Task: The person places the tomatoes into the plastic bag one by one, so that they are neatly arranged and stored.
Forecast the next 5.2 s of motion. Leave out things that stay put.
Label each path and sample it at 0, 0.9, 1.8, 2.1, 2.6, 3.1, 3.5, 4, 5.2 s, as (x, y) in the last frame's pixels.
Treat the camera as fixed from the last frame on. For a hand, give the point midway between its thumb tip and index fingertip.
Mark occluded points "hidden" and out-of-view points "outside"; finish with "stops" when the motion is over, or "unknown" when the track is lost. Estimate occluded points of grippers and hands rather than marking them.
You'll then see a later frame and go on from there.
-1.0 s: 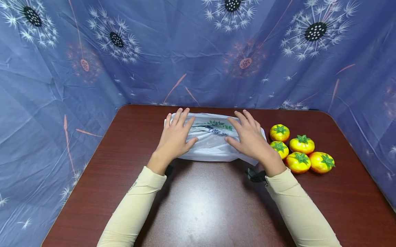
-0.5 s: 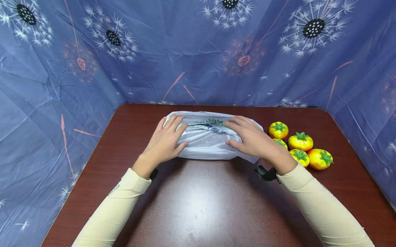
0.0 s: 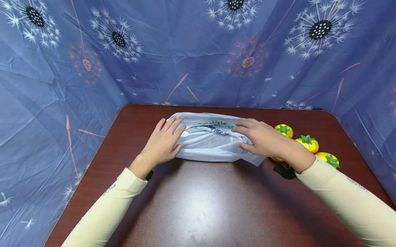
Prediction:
left hand: (188, 135) (188, 133) (190, 133) (190, 137) (188, 142) (191, 136) (187, 138) (193, 144) (190, 146)
right hand: (239, 138) (239, 137) (240, 140) (241, 141) (245, 146) (240, 141) (240, 140) (236, 143) (242, 147)

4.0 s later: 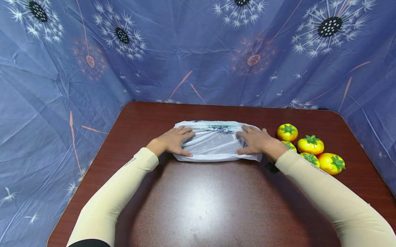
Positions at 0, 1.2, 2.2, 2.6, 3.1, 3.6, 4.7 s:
right hand: (240, 142) (246, 146) (247, 148) (241, 147) (243, 147) (245, 147) (244, 143)

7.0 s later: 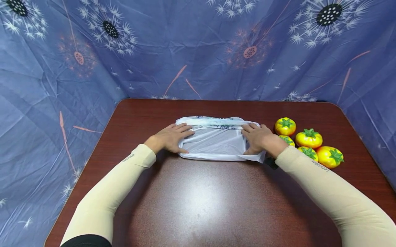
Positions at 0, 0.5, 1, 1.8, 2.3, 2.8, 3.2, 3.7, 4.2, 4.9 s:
right hand: (246, 142) (249, 142) (248, 142) (242, 135) (258, 121) (281, 117) (290, 117) (293, 121) (289, 127) (289, 127)

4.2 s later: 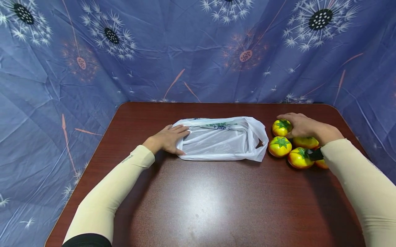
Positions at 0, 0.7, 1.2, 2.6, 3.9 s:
small yellow-red tomato: (282, 128) (282, 128) (283, 122) (254, 115) (206, 130)
right hand: (286, 128) (285, 128) (284, 121) (253, 116) (207, 134)

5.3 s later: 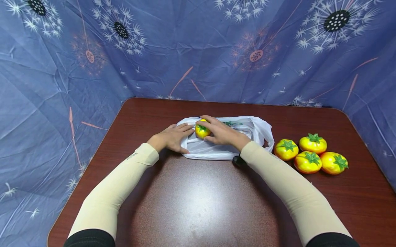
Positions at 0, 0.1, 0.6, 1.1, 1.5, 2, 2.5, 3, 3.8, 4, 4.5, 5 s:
right hand: (203, 131) (203, 131) (203, 131) (202, 130) (202, 129) (209, 130) (228, 134) (259, 129) (295, 129) (303, 131) (319, 136) (320, 141)

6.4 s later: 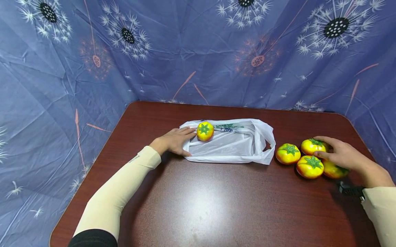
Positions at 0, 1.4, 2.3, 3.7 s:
wide yellow-red tomato: (314, 148) (315, 132) (294, 125) (239, 129)
right hand: (317, 145) (319, 132) (296, 128) (240, 133)

